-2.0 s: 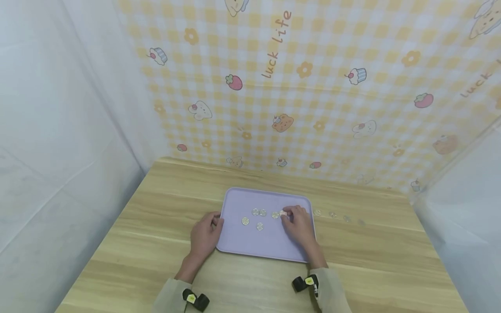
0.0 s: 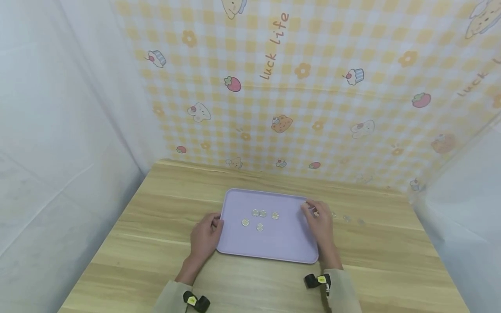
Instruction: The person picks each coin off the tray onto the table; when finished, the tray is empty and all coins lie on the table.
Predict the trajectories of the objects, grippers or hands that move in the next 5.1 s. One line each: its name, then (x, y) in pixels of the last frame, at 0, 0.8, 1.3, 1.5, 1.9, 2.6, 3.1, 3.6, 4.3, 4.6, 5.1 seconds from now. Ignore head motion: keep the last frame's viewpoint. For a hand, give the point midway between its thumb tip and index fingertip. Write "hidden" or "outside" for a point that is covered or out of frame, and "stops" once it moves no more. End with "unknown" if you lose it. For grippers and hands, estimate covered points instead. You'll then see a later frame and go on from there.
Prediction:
right hand: (302, 206) (327, 207) (342, 210) (351, 211) (370, 215) (373, 220) (374, 220) (376, 221) (349, 218) (335, 219) (318, 219)

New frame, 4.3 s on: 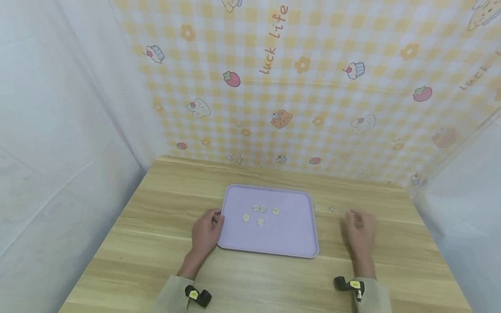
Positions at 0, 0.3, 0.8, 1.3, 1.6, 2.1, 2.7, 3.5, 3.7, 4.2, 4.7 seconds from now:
right hand: (349, 213) (335, 214) (318, 215) (297, 217) (289, 219) (275, 222) (261, 224) (257, 225) stops

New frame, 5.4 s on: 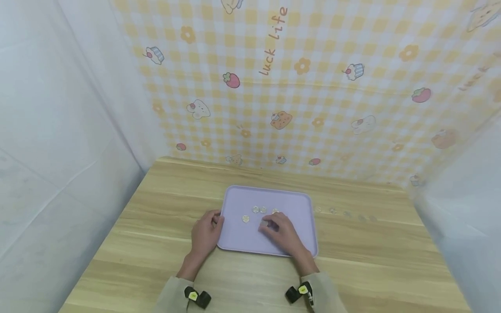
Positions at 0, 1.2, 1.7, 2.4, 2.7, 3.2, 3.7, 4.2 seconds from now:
silver coin: (264, 223) (318, 219) (318, 219) hidden hidden hidden hidden hidden
right hand: (258, 227) (308, 216) (312, 218) (316, 220) (316, 220) (320, 218) (316, 218) (307, 218)

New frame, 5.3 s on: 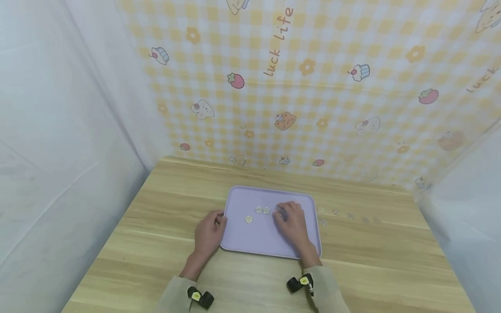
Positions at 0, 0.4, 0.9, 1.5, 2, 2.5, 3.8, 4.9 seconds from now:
right hand: (273, 211) (275, 212) (276, 216) (277, 217) (276, 218) (277, 218) stops

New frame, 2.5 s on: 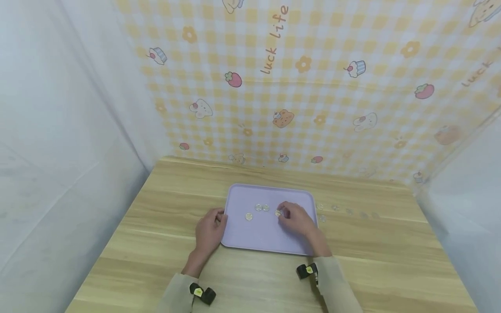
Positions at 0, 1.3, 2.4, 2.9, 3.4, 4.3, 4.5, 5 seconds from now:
silver coin: (278, 212) (277, 212) (280, 213) (281, 215) (283, 215) (309, 213) (315, 213) (331, 214)
right hand: (276, 215) (274, 217) (276, 219) (278, 220) (278, 219) (303, 213) (310, 213) (328, 214)

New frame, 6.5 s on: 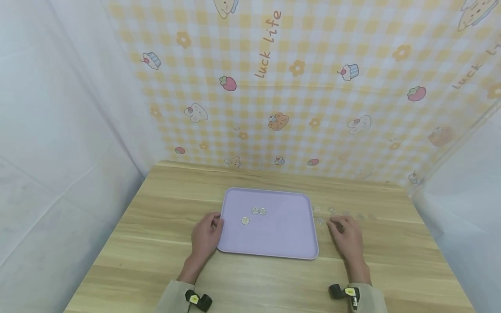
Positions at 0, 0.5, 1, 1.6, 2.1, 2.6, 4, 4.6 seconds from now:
right hand: (328, 224) (328, 224) (328, 223) (332, 221) (330, 221) (313, 224) (262, 212) (259, 212)

